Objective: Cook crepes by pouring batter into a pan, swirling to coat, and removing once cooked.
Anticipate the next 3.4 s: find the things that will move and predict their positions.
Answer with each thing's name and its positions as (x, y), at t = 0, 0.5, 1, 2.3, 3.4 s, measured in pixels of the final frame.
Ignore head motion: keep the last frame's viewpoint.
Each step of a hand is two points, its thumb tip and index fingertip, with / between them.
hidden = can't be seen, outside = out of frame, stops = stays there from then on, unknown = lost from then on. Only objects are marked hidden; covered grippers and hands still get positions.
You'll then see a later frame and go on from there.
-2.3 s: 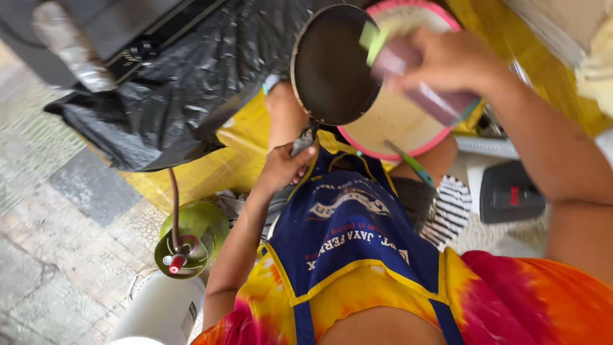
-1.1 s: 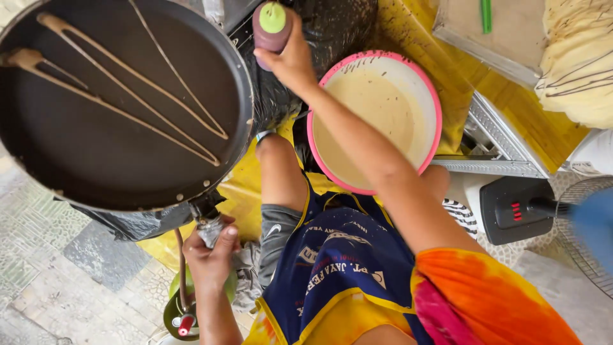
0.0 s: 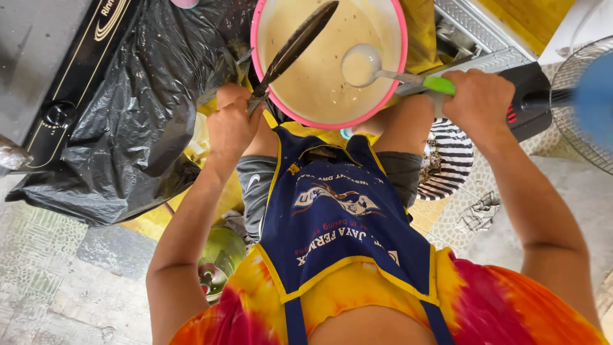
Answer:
black crepe pan with wrapped handle: (299, 43) (283, 27) (282, 20) (313, 30) (331, 42)
ladle with green handle: (397, 76) (361, 35) (355, 29) (403, 52) hidden
left hand: (264, 107)/(242, 112) (267, 83)/(265, 106) (288, 109)/(293, 121) (279, 108)/(262, 114) (288, 115)/(280, 118)
right hand: (456, 97)/(444, 74) (421, 77)/(412, 46) (420, 74)/(407, 43) (425, 97)/(434, 84) (257, 119)/(247, 98)

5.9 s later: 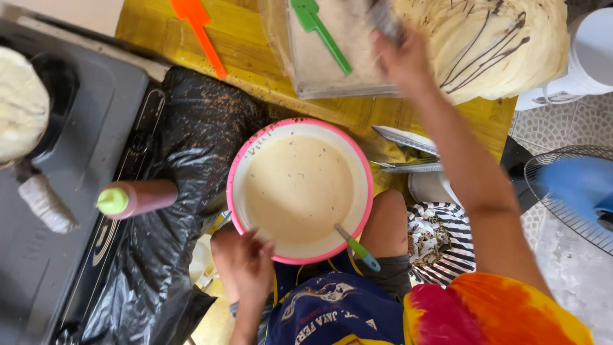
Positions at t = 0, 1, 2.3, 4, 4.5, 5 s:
black crepe pan with wrapped handle: (385, 17) (198, 262) (70, 264) hidden hidden (32, 250)
chocolate squeeze bottle with green cap: (137, 198) (248, 262) (174, 156) (153, 160) stops
left hand: (269, 244)/(255, 231) (231, 337)/outside (128, 321)/(144, 324) unknown
right hand: (372, 33)/(379, 35) (222, 281)/(231, 227) (155, 151)/(172, 125) (504, 21)/(506, 19) unknown

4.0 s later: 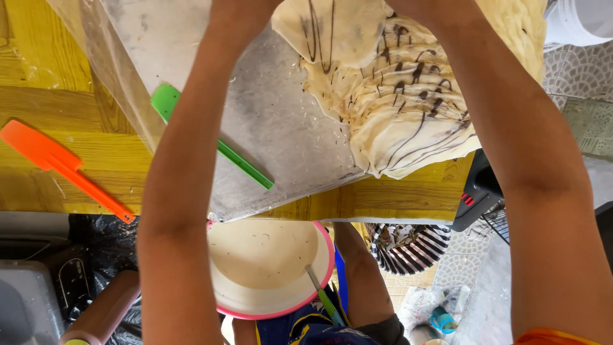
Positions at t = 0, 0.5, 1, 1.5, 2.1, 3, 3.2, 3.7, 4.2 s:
black crepe pan with wrapped handle: hidden hidden outside outside outside outside outside (242, 330) (277, 344)
ladle with green handle: (324, 297) (324, 297) (324, 297) (328, 295) (323, 259) (295, 306) (291, 305) (296, 332) (305, 289)

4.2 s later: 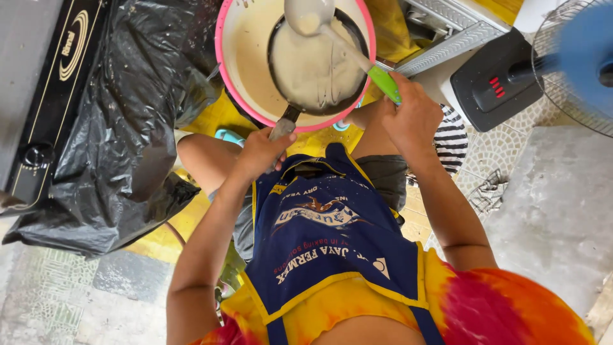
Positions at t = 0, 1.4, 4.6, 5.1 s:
black crepe pan with wrapped handle: (10, 201) (10, 201) hidden (12, 79)
black crepe pan with wrapped handle: (318, 61) (294, 62) outside outside
ladle with green handle: (350, 50) (343, 116) (359, 115) (359, 115)
left hand: (295, 135)/(287, 143) (259, 128)/(253, 132) (251, 52)/(238, 45) (176, 151)/(169, 149)
right hand: (389, 99)/(392, 74) (344, 125)/(352, 108) unknown

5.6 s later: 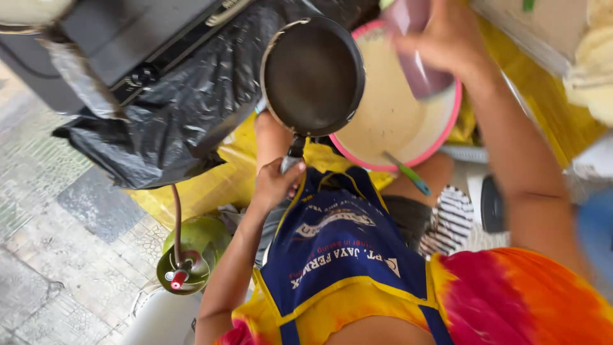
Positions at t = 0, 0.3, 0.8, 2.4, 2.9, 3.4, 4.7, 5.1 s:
black crepe pan with wrapped handle: (312, 77) (391, 115) (394, 103) (465, 39) (506, 215) (536, 208) (363, 92) (376, 80)
chocolate squeeze bottle with green cap: (420, 48) (451, 112) (461, 143) outside stops
ladle with green handle: (406, 172) (406, 172) (406, 172) (406, 172) (406, 172) (406, 172) (451, 133) (436, 127)
green spatula: (529, 5) hidden hidden hidden (488, 247) (463, 241) hidden hidden
left hand: (304, 162)/(293, 175) (354, 176)/(341, 183) (355, 171)/(341, 180) (413, 122)/(404, 131) (459, 231)/(439, 232) (452, 222)/(439, 229) (321, 149)/(296, 156) (335, 124)/(314, 133)
right hand: (390, 44)/(413, 14) (427, 131)/(448, 98) (436, 146)/(459, 120) (545, 97)/(558, 88) (483, 265)/(481, 266) (461, 243)/(461, 244) (486, 157)/(484, 152) (486, 174)/(487, 146)

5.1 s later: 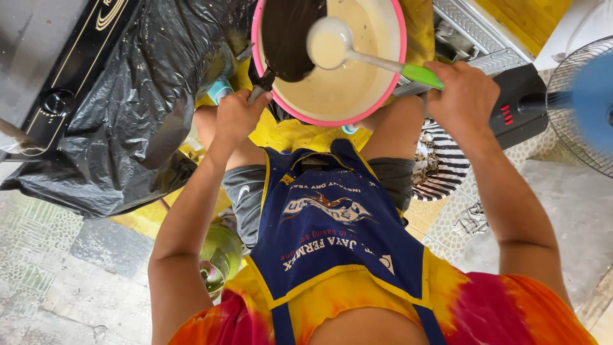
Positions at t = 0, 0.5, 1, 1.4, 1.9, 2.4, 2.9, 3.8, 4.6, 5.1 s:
black crepe pan with wrapped handle: (292, 34) (271, 21) (268, 26) (335, 56) (352, 51) (353, 51) (334, 52) (261, 39) outside hidden
black crepe pan with wrapped handle: (11, 139) (11, 139) (11, 139) (11, 139) (11, 139) (11, 139) (11, 139) outside outside hidden
ladle with green handle: (374, 61) (368, 14) (350, 47) (375, 44) (408, 41) (409, 32) (365, 99) hidden (374, 114) (374, 114)
left hand: (270, 94)/(253, 110) (261, 86)/(266, 109) (290, 113)/(289, 125) (305, 97)/(300, 119) (317, 131)/(309, 140) (314, 125)/(307, 133) (276, 112)/(269, 118) (261, 146)/(264, 153) outside unknown
right hand: (437, 90)/(428, 61) (429, 52)/(412, 27) (428, 91)/(406, 67) (429, 95)/(424, 65) (447, 105)/(450, 76) (440, 93)/(451, 59) (388, 117)/(385, 111) outside outside outside

